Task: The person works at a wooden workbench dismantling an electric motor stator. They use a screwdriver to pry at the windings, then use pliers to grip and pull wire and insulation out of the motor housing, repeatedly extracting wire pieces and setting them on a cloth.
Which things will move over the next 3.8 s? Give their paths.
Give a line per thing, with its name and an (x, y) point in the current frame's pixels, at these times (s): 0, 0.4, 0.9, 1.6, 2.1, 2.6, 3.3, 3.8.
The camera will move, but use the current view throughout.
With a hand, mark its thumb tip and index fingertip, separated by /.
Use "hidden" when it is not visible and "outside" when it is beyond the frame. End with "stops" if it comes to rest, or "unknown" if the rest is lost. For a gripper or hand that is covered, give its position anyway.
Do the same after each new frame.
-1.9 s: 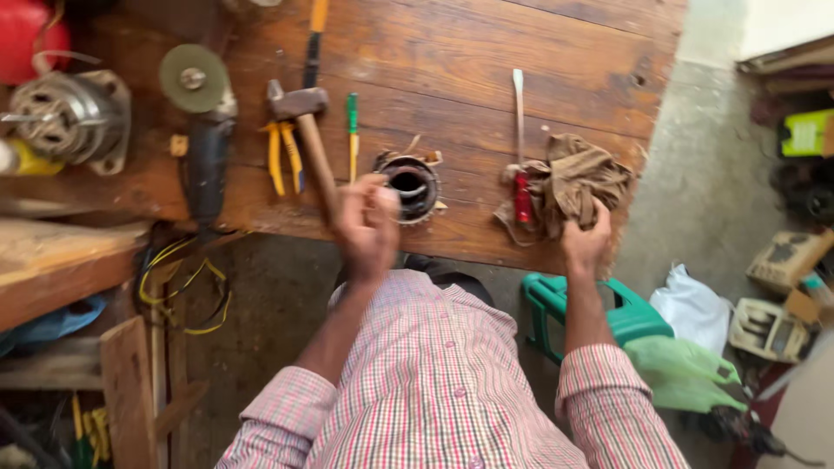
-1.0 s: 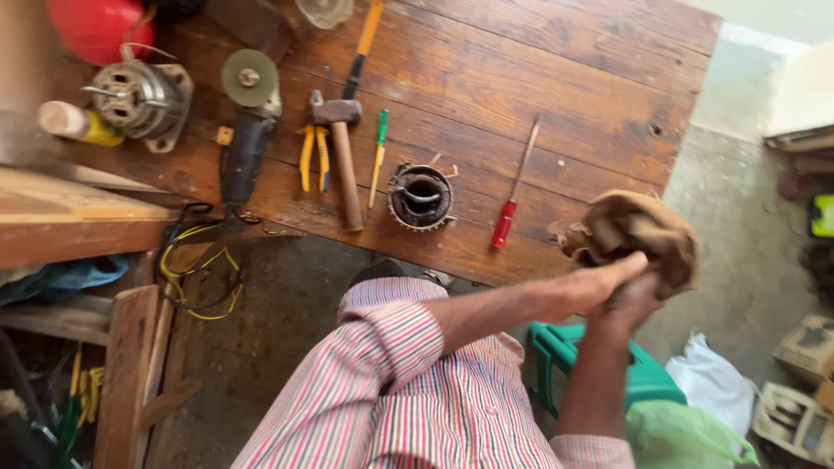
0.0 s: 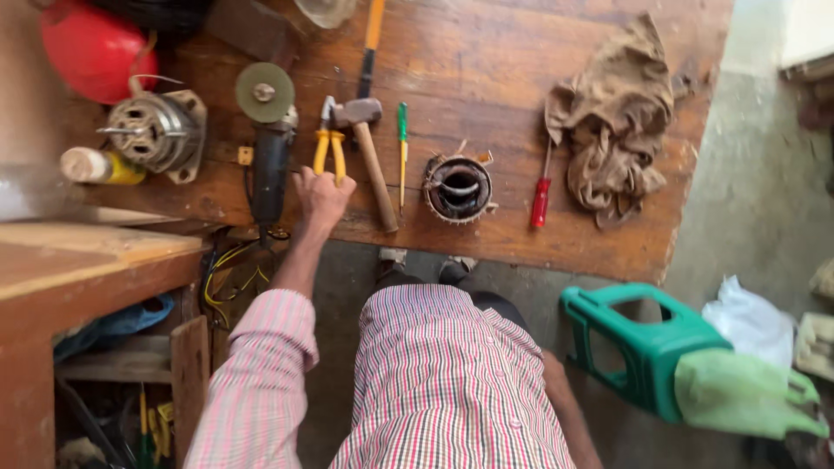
brown cloth rag: (618, 124) (618, 124) (618, 124) (618, 124) (651, 119) (714, 288) (464, 320) (519, 222)
yellow-handled pliers: (328, 143) (323, 183) (518, 281) (589, 299) (674, 362) (714, 357) (589, 339) (639, 254)
left hand: (353, 172)/(337, 177) (312, 216)/(323, 233) (468, 353)/(471, 330) (598, 211)/(598, 194) (788, 118)/(797, 104) outside (493, 404)/(504, 397) (556, 223)/(543, 204)
right hand: (528, 358)/(532, 358) (477, 381)/(480, 374) (491, 292)/(477, 293) (590, 303)/(584, 308) (689, 353)/(678, 354) (759, 349)/(745, 342) (591, 388)/(592, 388) (662, 302)/(665, 299)

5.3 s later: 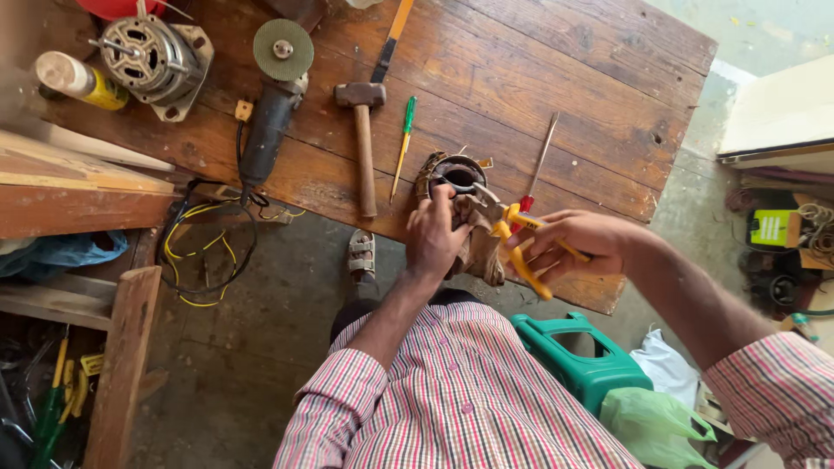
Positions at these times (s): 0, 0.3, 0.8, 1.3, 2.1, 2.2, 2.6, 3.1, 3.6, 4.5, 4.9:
brown cloth rag: (477, 241) (458, 233) (440, 207) (437, 225) (456, 183) (473, 187) (469, 202) (471, 194) (453, 203) (468, 191) (465, 210)
yellow-handled pliers: (516, 232) (492, 231) (475, 221) (476, 224) (493, 237) (495, 240) (505, 237) (498, 208) (472, 232) (480, 235) (474, 247)
round motor stator: (455, 182) (449, 181) (445, 174) (443, 175) (475, 191) (476, 193) (472, 193) (473, 187) (463, 195) (467, 199) (462, 202)
left hand: (474, 221)/(454, 194) (465, 221)/(447, 196) (454, 210)/(443, 176) (450, 276)/(427, 240) (456, 211)/(448, 178) (467, 179)/(465, 157) (472, 160)/(463, 158) (474, 130)/(462, 144) (464, 139)/(457, 153) (474, 131)/(462, 147) (474, 141)/(462, 157)
right hand: (531, 244)/(509, 243) (501, 236)/(480, 239) (472, 234)/(462, 236) (474, 237)/(464, 240) (491, 247)/(480, 252) (494, 249)/(482, 253) (499, 248)/(490, 253) (497, 228)/(501, 239) (462, 251)/(465, 255) (471, 249)/(492, 240) (466, 252)/(491, 244)

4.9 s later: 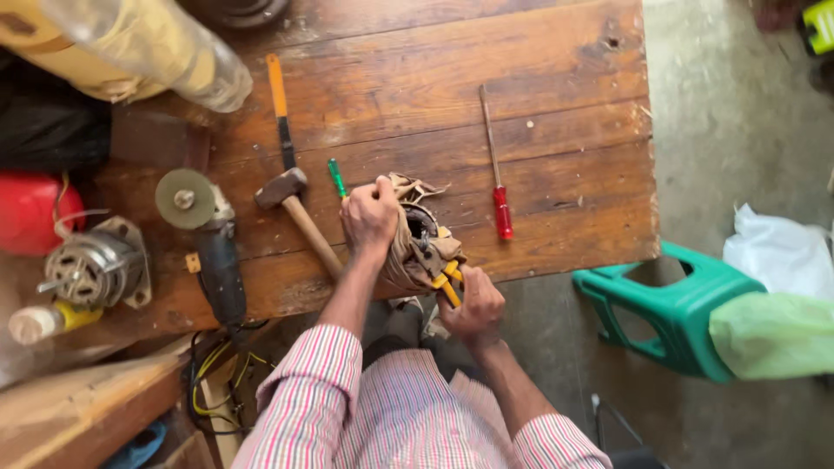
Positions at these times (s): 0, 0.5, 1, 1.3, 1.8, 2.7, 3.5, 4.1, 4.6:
brown cloth rag: (412, 250) (405, 255) (401, 254) (403, 246) (402, 249) (404, 243) (405, 235) (403, 237) (405, 230)
yellow-handled pliers: (446, 276) (450, 292) (438, 291) (435, 282) (445, 290) (431, 287) (432, 288) (438, 286) (427, 286)
right hand: (441, 284)/(461, 265) (454, 298)/(447, 304) (440, 304)/(428, 308) (423, 305)/(424, 307) (451, 304)/(431, 306) (421, 311)/(425, 303) (425, 304)/(423, 316) (441, 289)/(410, 307) (421, 303)/(421, 315)

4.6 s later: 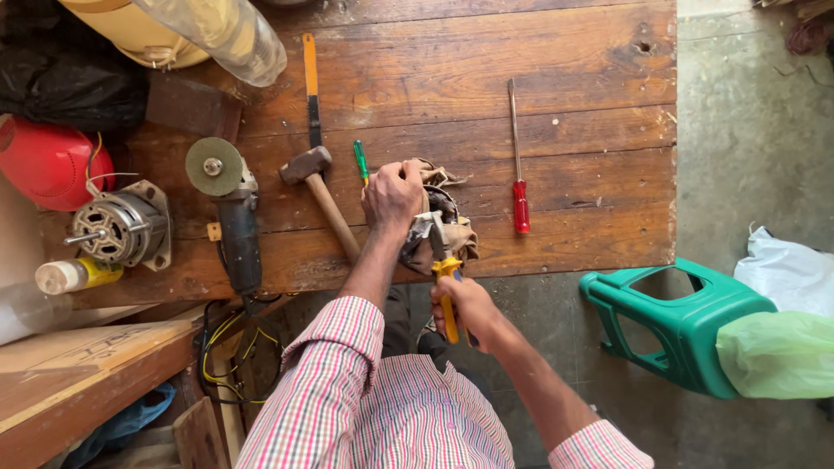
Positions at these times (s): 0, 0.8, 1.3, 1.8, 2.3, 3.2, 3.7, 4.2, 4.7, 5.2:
brown cloth rag: (427, 215) (434, 224) (433, 227) (426, 222) (429, 240) (407, 263) stops
yellow-handled pliers: (446, 271) (440, 272) (435, 277) (465, 308) (496, 313) (518, 355) (584, 414) (580, 425) (564, 308) (570, 290)
dark bundle of winding wire: (416, 238) (410, 242) (408, 246) (466, 256) (490, 254) (490, 254) (490, 254) (476, 250) (355, 272) (350, 273)
white insulation scrap: (421, 224) (420, 231) (416, 238) (429, 266) (448, 250) (462, 275) (535, 397) hidden hidden hidden
left hand: (407, 160)/(410, 177) (410, 161)/(410, 177) (410, 161)/(410, 178) (406, 161)/(406, 175) (402, 166)/(405, 178) (467, 312)/(464, 302) (534, 423)/(545, 384) (481, 292)/(468, 274) (349, 277)/(352, 274) (352, 277)/(359, 275)
right hand: (438, 287)/(437, 299) (435, 291)/(442, 298) (428, 290)/(438, 291) (453, 306)/(474, 291) (477, 317)/(512, 303) (496, 362)/(507, 350) (566, 406)/(565, 407) (563, 412)/(561, 416) (545, 318)/(566, 302) (449, 292)/(454, 290)

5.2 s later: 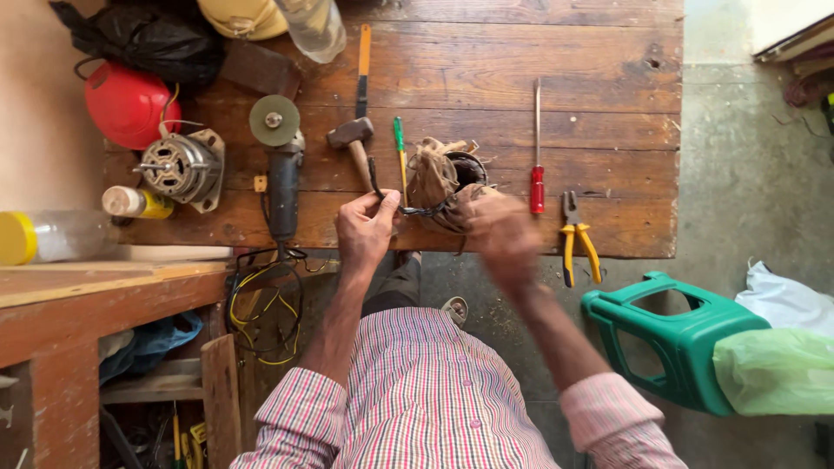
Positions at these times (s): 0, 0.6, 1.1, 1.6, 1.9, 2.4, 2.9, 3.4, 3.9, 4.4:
brown cloth rag: (433, 180) (433, 180) (433, 180) (433, 180) (433, 180) (433, 180) (433, 180) (433, 180) (450, 201) (442, 254)
dark bundle of winding wire: (388, 202) (397, 194) (415, 185) (406, 186) (408, 187) (403, 197) (409, 187) (409, 200) (389, 220) (389, 206)
left hand: (395, 192)/(399, 196) (406, 186)/(403, 188) (425, 175)/(424, 182) (417, 184)/(417, 192) (421, 193)/(418, 194) (413, 185)/(410, 196) (420, 190)/(419, 192) (418, 179)/(419, 185) (380, 200)/(390, 202) (435, 262)/(426, 239)
right hand: (475, 216)/(480, 214) (412, 220)/(409, 202) (412, 217)/(419, 206) (425, 208)/(423, 201) (423, 204)/(419, 201) (420, 226)/(435, 206) (420, 220)/(417, 207) (426, 226)/(432, 195) (468, 232)/(497, 201) (461, 296)/(455, 284)

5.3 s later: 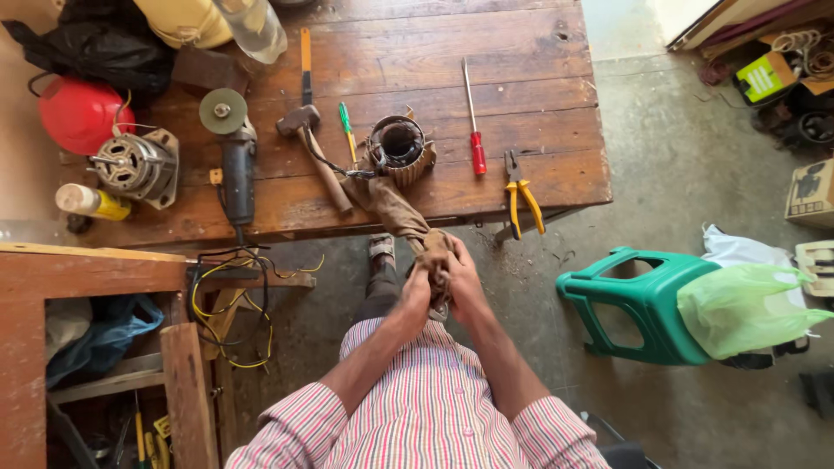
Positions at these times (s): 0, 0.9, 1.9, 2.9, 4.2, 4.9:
brown cloth rag: (420, 237) (337, 165) (352, 137) (348, 170) (334, 104) (334, 104)
round motor stator: (399, 147) (399, 147) (408, 121) (420, 112) (419, 113) (418, 107)
dark bundle of winding wire: (339, 168) (339, 168) (339, 168) (339, 168) (364, 102) (368, 92)
left hand: (426, 256)/(444, 253) (343, 167)/(327, 124) (369, 146)/(373, 127) (334, 181)/(328, 185) (413, 94)/(402, 105) (400, 89)/(395, 90)
right hand: (447, 247)/(438, 232) (400, 190)/(401, 185) (451, 118)/(444, 118) (415, 223)/(405, 211) (521, 223)/(515, 223) (503, 198)/(521, 192)

